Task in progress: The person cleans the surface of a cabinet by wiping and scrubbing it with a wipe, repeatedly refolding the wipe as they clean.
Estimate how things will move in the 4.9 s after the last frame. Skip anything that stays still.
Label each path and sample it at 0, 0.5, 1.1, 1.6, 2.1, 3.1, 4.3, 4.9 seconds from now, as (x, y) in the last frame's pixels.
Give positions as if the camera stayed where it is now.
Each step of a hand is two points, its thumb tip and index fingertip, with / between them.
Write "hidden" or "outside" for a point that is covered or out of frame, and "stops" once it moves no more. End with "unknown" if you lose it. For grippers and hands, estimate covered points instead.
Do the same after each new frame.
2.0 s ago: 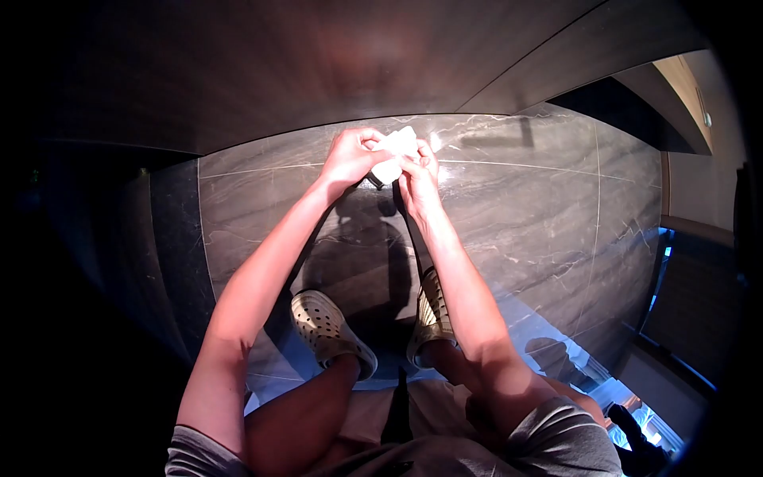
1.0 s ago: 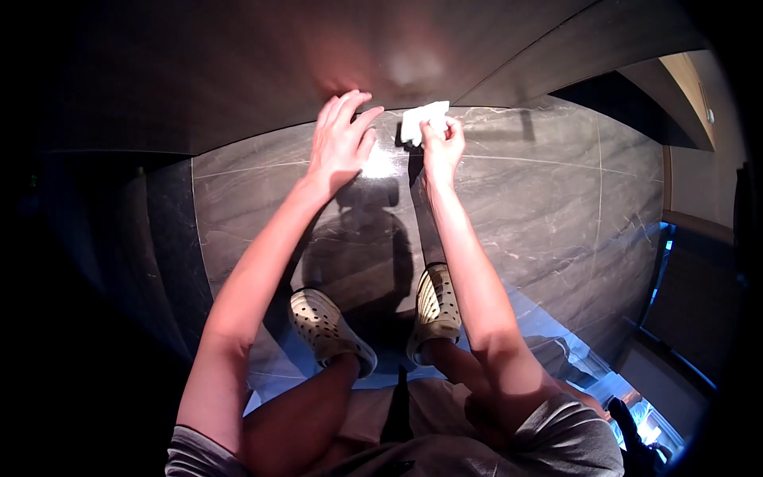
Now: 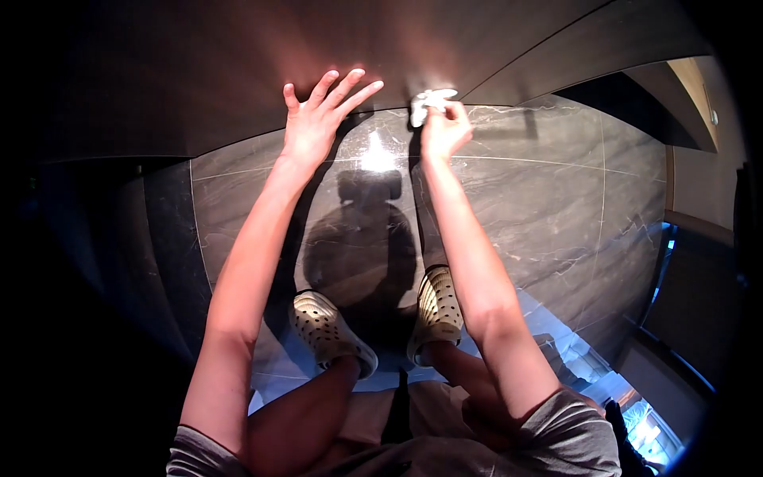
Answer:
white cleaning wipe: (430, 103) (398, 104) (362, 102) (364, 105) (400, 98) (364, 105) (379, 102) (353, 101)
left hand: (313, 104)/(375, 85) (320, 108)/(374, 87) (303, 128)/(328, 94) (307, 131)/(332, 94) (302, 141)/(321, 97) (302, 143)/(321, 109) (296, 149)/(315, 109) (286, 140)/(311, 103)
right hand: (431, 104)/(434, 104) (406, 106)/(407, 102) (371, 103)/(369, 99) (370, 108)/(369, 101) (393, 101)/(399, 99) (369, 108)/(372, 98) (370, 111)/(370, 108) (356, 117)/(357, 99)

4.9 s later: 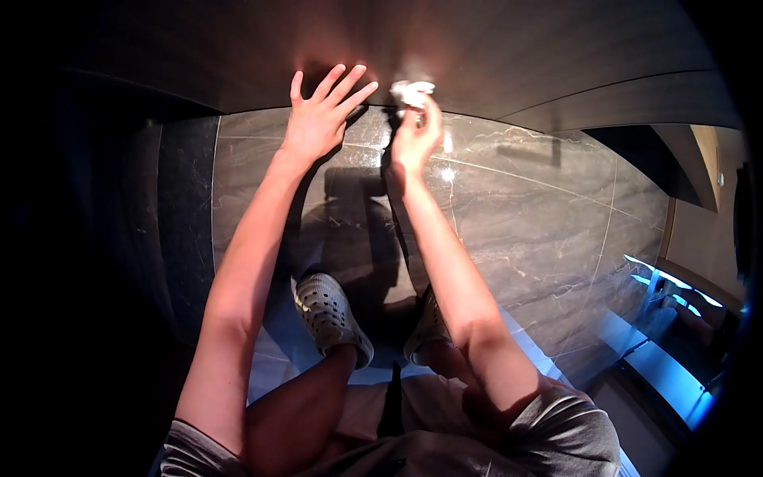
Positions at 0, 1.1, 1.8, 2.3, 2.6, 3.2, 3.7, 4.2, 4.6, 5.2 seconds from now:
white cleaning wipe: (412, 94) (382, 90) (396, 83) (403, 86) (416, 84) (431, 83) (383, 88) (363, 96) (372, 96) (363, 96)
left hand: (338, 115)/(376, 84) (324, 114)/(357, 79) (326, 120)/(339, 71) (336, 124)/(346, 72) (340, 129)/(356, 76) (342, 114)/(360, 65) (325, 112)/(341, 66) unknown
right hand: (412, 110)/(418, 93) (388, 101)/(391, 87) (400, 99)/(405, 81) (409, 100)/(414, 81) (423, 99)/(427, 81) (429, 95)/(438, 79) (386, 97)/(391, 82) (368, 100)/(372, 90) (378, 99)/(381, 90) (368, 102)/(371, 90)

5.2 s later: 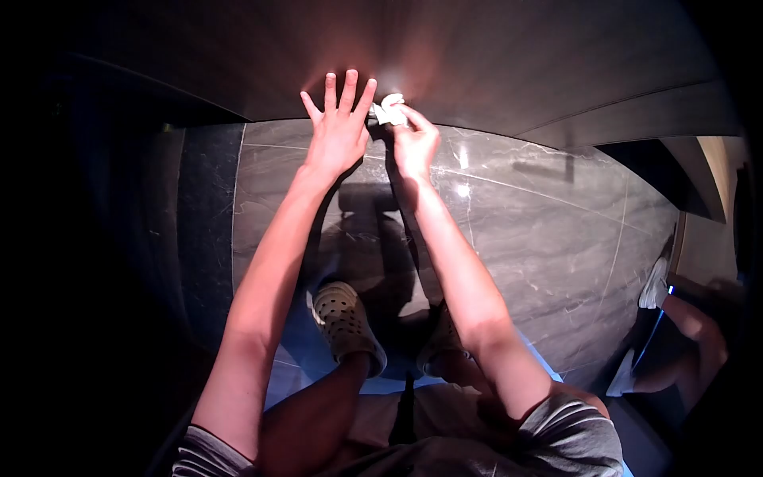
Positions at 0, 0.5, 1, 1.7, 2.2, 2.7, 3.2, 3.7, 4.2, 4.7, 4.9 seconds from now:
white cleaning wipe: (389, 111) (403, 111) (383, 113) (411, 113) (388, 109) (386, 110) (411, 127) (430, 125) (462, 97) (455, 120) (453, 133)
left hand: (360, 124)/(373, 80) (361, 121)/(372, 79) (360, 124)/(371, 81) (359, 123)/(371, 81) (359, 125)/(371, 81) (363, 132)/(375, 87) (406, 144)/(405, 123) (431, 144)/(429, 122) (457, 86)/(448, 62) (445, 99)/(451, 93) (446, 113)/(451, 103)
right hand: (394, 116)/(397, 106) (405, 113)/(411, 104) (388, 119)/(388, 107) (407, 118)/(413, 110) (393, 114)/(397, 106) (387, 113)/(386, 101) (418, 134)/(417, 113) (434, 131)/(441, 102) (504, 116)/(481, 77) (457, 123)/(451, 98) (462, 117)/(453, 87)

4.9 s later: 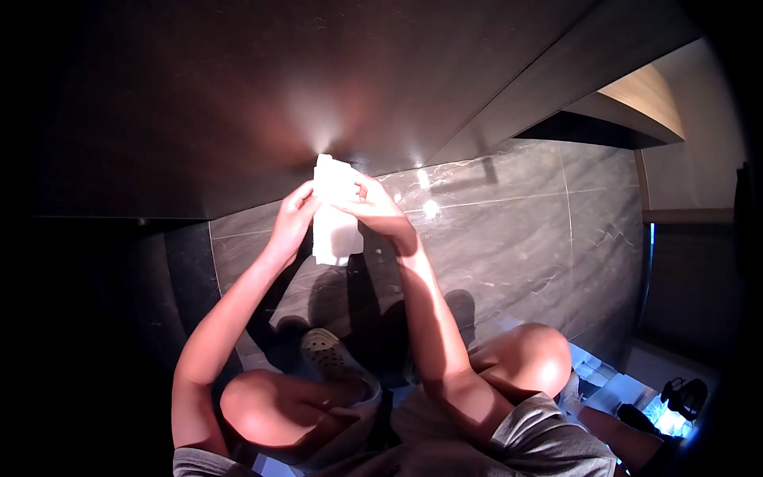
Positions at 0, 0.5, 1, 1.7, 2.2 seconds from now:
white cleaning wipe: (335, 209) (346, 203) (348, 198) (350, 198) (348, 206)
left hand: (326, 196)/(331, 183) (335, 210)/(333, 188) (348, 211)/(338, 192) (347, 202)/(347, 202) (340, 195)/(339, 203)
right hand: (333, 198)/(325, 174) (357, 187)/(347, 167) (357, 193)/(351, 177) (359, 197)/(358, 197) (364, 197)/(361, 198)

